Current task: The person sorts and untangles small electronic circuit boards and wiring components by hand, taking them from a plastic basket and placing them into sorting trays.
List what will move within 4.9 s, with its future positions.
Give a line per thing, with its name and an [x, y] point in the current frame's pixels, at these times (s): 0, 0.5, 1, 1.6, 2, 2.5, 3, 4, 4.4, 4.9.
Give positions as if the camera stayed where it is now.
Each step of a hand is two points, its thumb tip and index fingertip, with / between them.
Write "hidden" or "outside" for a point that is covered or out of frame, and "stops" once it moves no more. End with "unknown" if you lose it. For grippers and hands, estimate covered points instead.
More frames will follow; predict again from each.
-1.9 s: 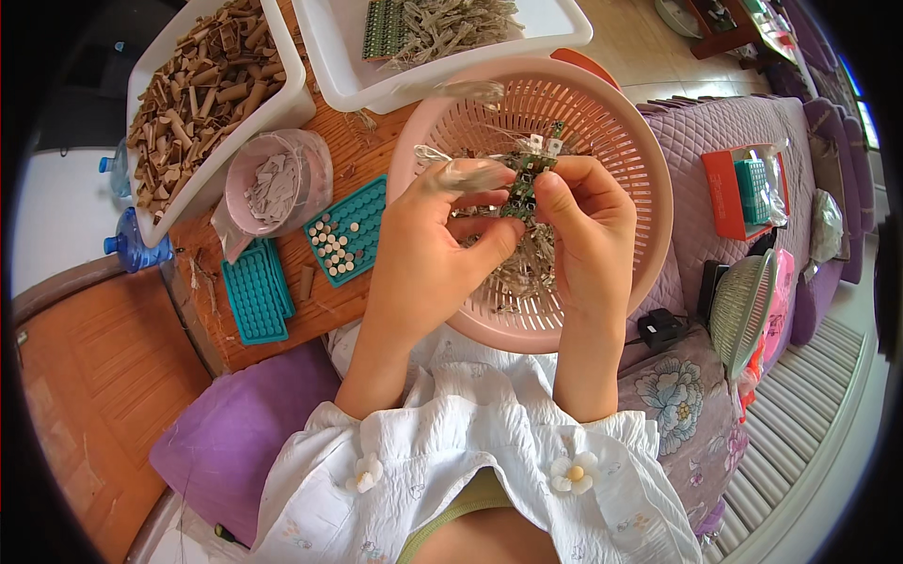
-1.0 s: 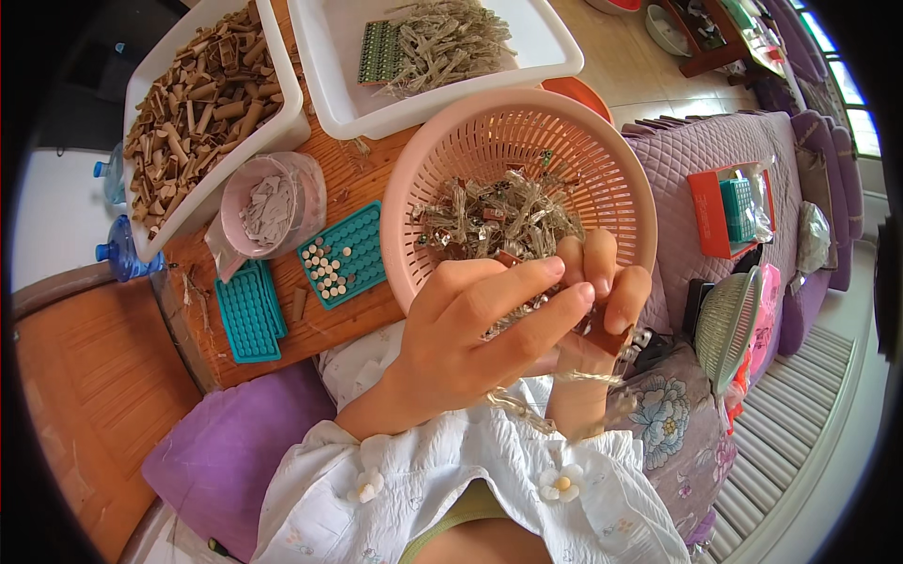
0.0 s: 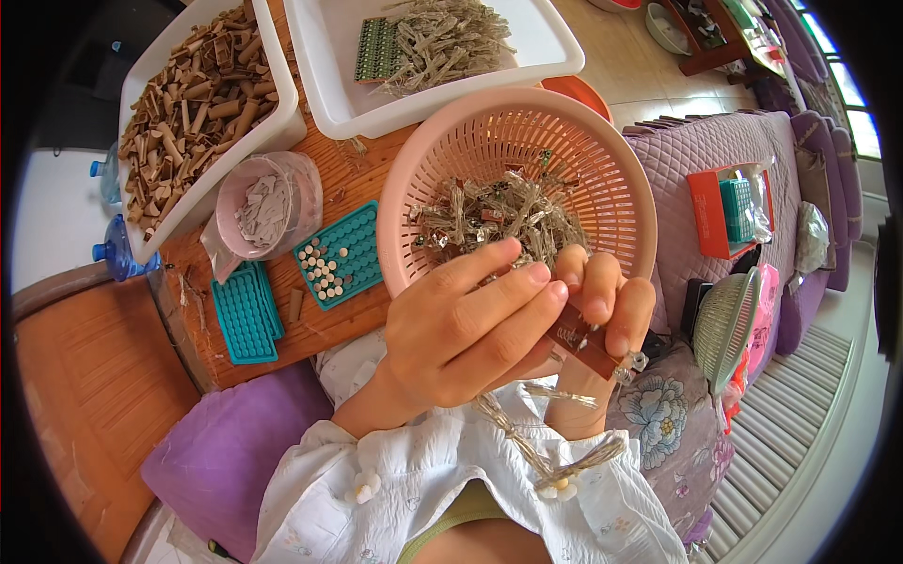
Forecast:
circuit board strip with wires: [578, 338] [564, 330] [528, 245] [508, 200] [503, 200] [519, 207] [511, 211] [497, 232] [501, 221] [493, 230]
left hand: [551, 323]/[553, 290] [524, 304]/[544, 291] [505, 254]/[501, 234] [499, 225]/[489, 209] [495, 220]/[484, 202] [529, 255]/[499, 198] [521, 235]/[498, 192] [489, 231]/[476, 206] [491, 231]/[472, 220] [486, 224]/[473, 208]
right hand: [619, 361]/[610, 357] [554, 332]/[560, 320] [523, 262]/[534, 244] [512, 211]/[523, 218] [510, 202]/[516, 207] [512, 221]/[523, 219] [499, 223]/[518, 225] [503, 236]/[503, 224] [500, 230]/[509, 230] [505, 223]/[503, 230]

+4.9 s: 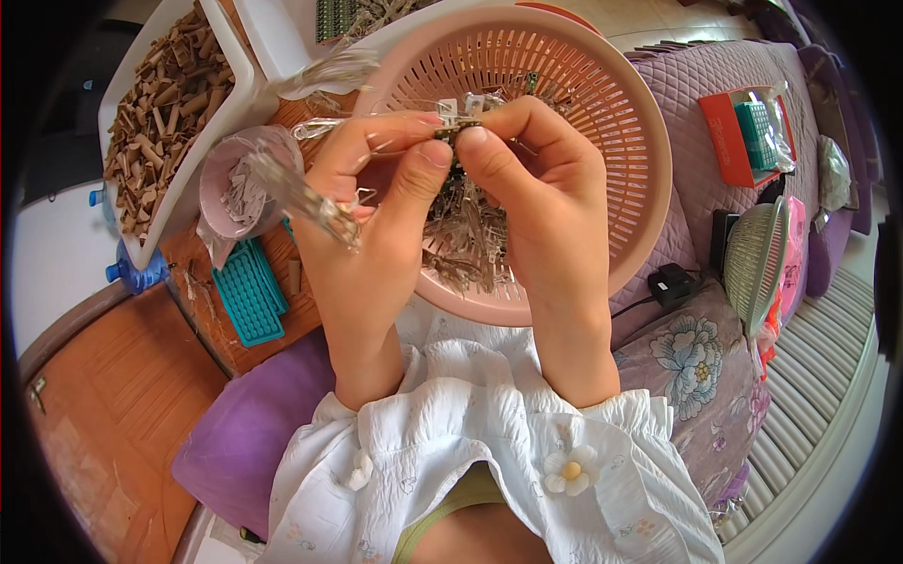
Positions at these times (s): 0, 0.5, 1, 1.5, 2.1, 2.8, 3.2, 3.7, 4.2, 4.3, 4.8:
circuit board strip with wires: [454, 148] [458, 177] [457, 170] [515, 160] [578, 168] [502, 148] [469, 123] [496, 109] [498, 110] [489, 111] [474, 115]
small circuit board with wire bundle: hidden [445, 124] [422, 111] [417, 100] [492, 108] hidden hidden hidden hidden hidden hidden
left hand: [441, 141]/[426, 127] [448, 138]/[426, 118] [418, 120]/[414, 100] [439, 116]/[433, 100] [549, 189]/[536, 180] [479, 164]/[470, 147] [478, 144]/[453, 127] [484, 127]/[463, 114] [471, 134]/[460, 108] [468, 142]/[456, 113] [452, 145]/[442, 126]
right hand: [466, 137]/[468, 147] [466, 120]/[464, 128] [459, 120]/[459, 108] [535, 128]/[533, 120] [595, 155]/[594, 143] [497, 168]/[501, 152] [471, 141]/[482, 142] [492, 124]/[498, 129] [488, 123]/[495, 131] [487, 123]/[491, 134] [470, 129]/[466, 146]

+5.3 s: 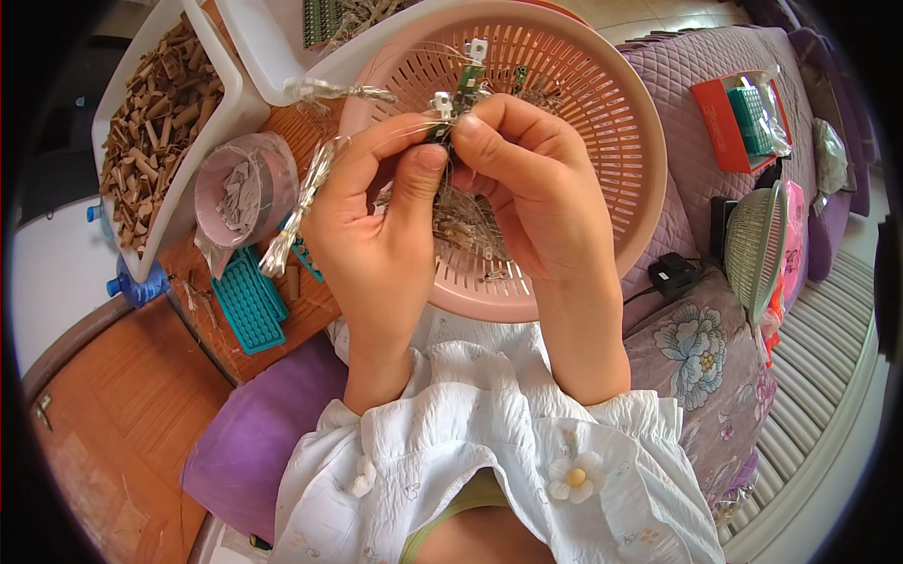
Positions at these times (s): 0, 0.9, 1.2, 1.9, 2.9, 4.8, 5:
circuit board strip with wires: [459, 110] [471, 116] [465, 120] [466, 123] [507, 149] [544, 232] [548, 256]
small circuit board with wire bundle: [440, 123] [453, 114] [444, 123] [440, 114] [441, 101] hidden hidden
left hand: [439, 143]/[421, 122] [450, 151]/[428, 103] [446, 152]/[428, 120] [426, 137]/[419, 114] [426, 111]/[430, 102] [470, 232]/[449, 198] [464, 248]/[453, 212]
right hand: [461, 121]/[456, 135] [470, 113]/[466, 128] [463, 123]/[458, 137] [470, 111]/[462, 128] [507, 174]/[513, 169] [497, 237]/[485, 195] [528, 259]/[502, 223]

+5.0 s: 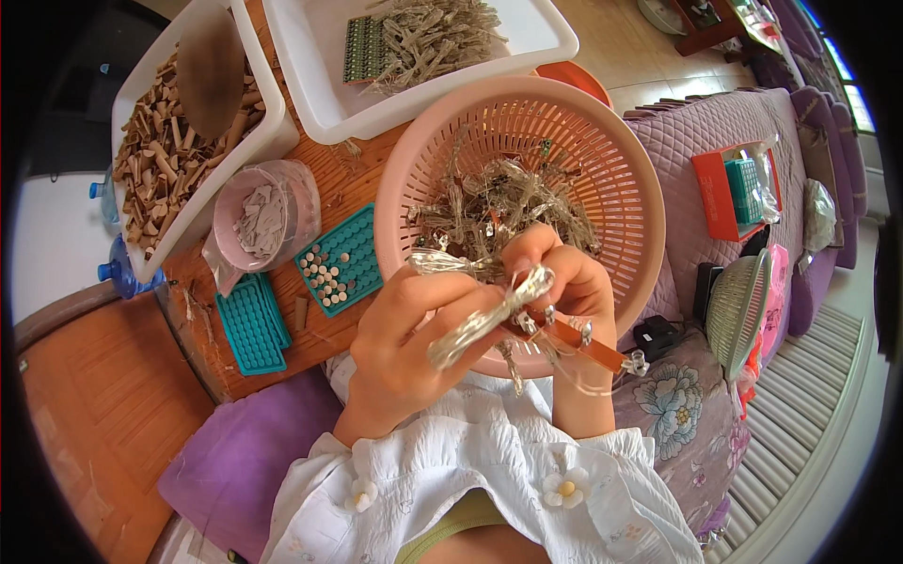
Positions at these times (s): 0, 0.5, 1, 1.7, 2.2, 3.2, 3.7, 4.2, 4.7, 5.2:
circuit board strip with wires: [567, 334] [565, 359] [579, 319] [497, 254] [495, 230] [507, 196] [497, 195] [504, 186] [520, 195] [549, 210]
small circuit board with wire bundle: hidden hidden hidden hidden hidden [474, 228] [462, 236] [460, 234] [483, 221] [503, 226]
left hand: [493, 316]/[495, 290] [501, 327]/[501, 338] [481, 312]/[487, 303] [473, 286]/[482, 238] [475, 271]/[456, 239] [478, 241]/[461, 222] [465, 247]/[448, 228] [461, 250]/[443, 228] [492, 248]/[474, 201] [493, 252]/[493, 206]
right hand: [553, 336]/[534, 304] [555, 350]/[530, 331] [530, 338]/[527, 314] [483, 262]/[485, 260] [468, 257]/[480, 253] [482, 234]/[482, 244] [476, 236]/[477, 249] [483, 235]/[479, 243] [507, 226]/[504, 236] [525, 238]/[523, 233]

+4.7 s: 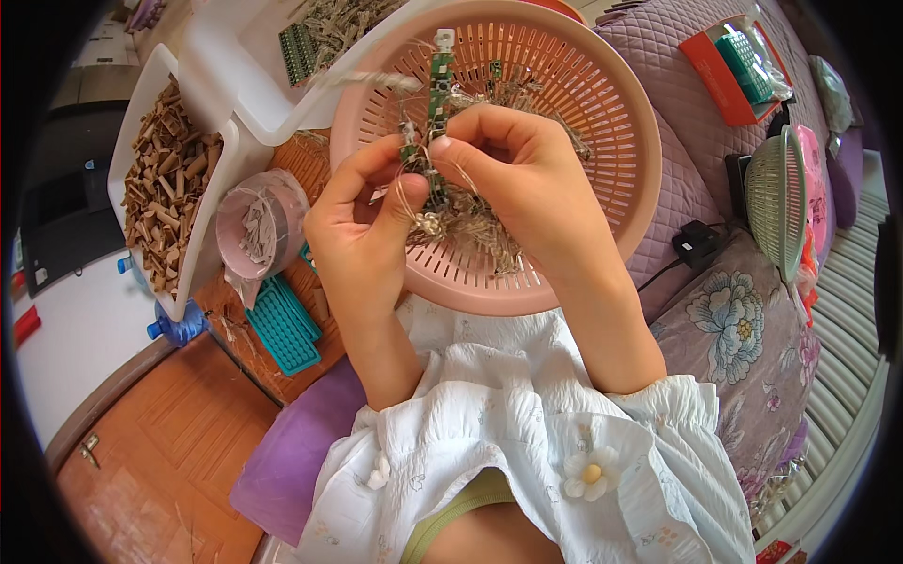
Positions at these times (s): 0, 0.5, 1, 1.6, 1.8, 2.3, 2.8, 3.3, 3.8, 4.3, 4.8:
circuit board strip with wires: [439, 113] [475, 116] [464, 113] [473, 141] [482, 139] [484, 125] [476, 172] [477, 213] [510, 153] [484, 190] [457, 217]
small circuit board with wire bundle: [411, 152] [432, 150] [434, 145] [428, 161] [427, 162] [414, 147] [428, 158] [437, 164] hidden hidden hidden
left hand: [423, 173]/[400, 138] [427, 178]/[419, 135] [439, 168]/[419, 132] [431, 180]/[410, 155] [424, 180]/[408, 156] [416, 165]/[406, 146] [415, 177]/[408, 154] [420, 189]/[420, 166] [451, 194]/[421, 149] [472, 193]/[444, 184] [415, 179]/[397, 165]
right hand: [435, 147]/[440, 160] [458, 154]/[459, 150] [452, 179]/[456, 151] [442, 172]/[461, 165] [437, 174]/[463, 170] [442, 166]/[468, 164] [460, 163]/[468, 123] [470, 176]/[468, 151] [531, 143]/[533, 125] [498, 209]/[501, 191] [471, 233]/[476, 227]

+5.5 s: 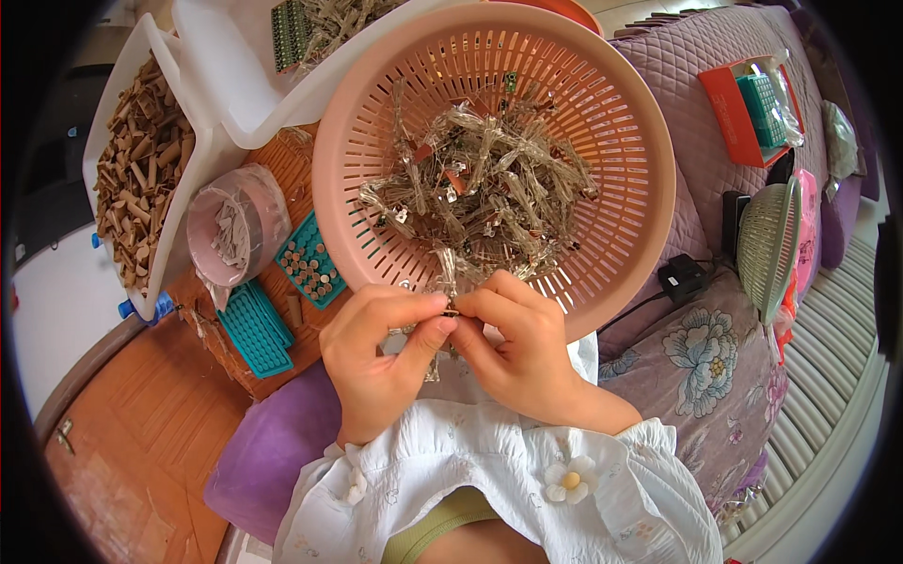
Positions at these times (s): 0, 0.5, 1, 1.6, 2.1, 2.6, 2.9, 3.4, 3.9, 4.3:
tangled pile of wired circuit boards: [483, 189] [483, 189] [483, 189] [498, 194] [507, 164] [483, 192] stops
circuit board strip with wires: [453, 310] [523, 282] hidden hidden hidden hidden hidden hidden hidden hidden
left hand: [452, 319]/[433, 301] [380, 272]/[342, 259] [366, 216]/[339, 189] [449, 204]/[445, 166] [422, 136]/[424, 94] [389, 183]/[375, 121] [404, 234]/[409, 157] [429, 257]/[419, 187] [390, 257]/[318, 212] [406, 267]/[375, 222]
right hand: [458, 327]/[457, 314] [529, 288]/[531, 268] [613, 217]/[623, 186] [564, 203]/[552, 159] [620, 149]/[582, 135] [644, 204]/[630, 145] [655, 193]/[643, 152] [570, 287]/[530, 206] [590, 180]/[576, 159] [576, 153]/[566, 130]

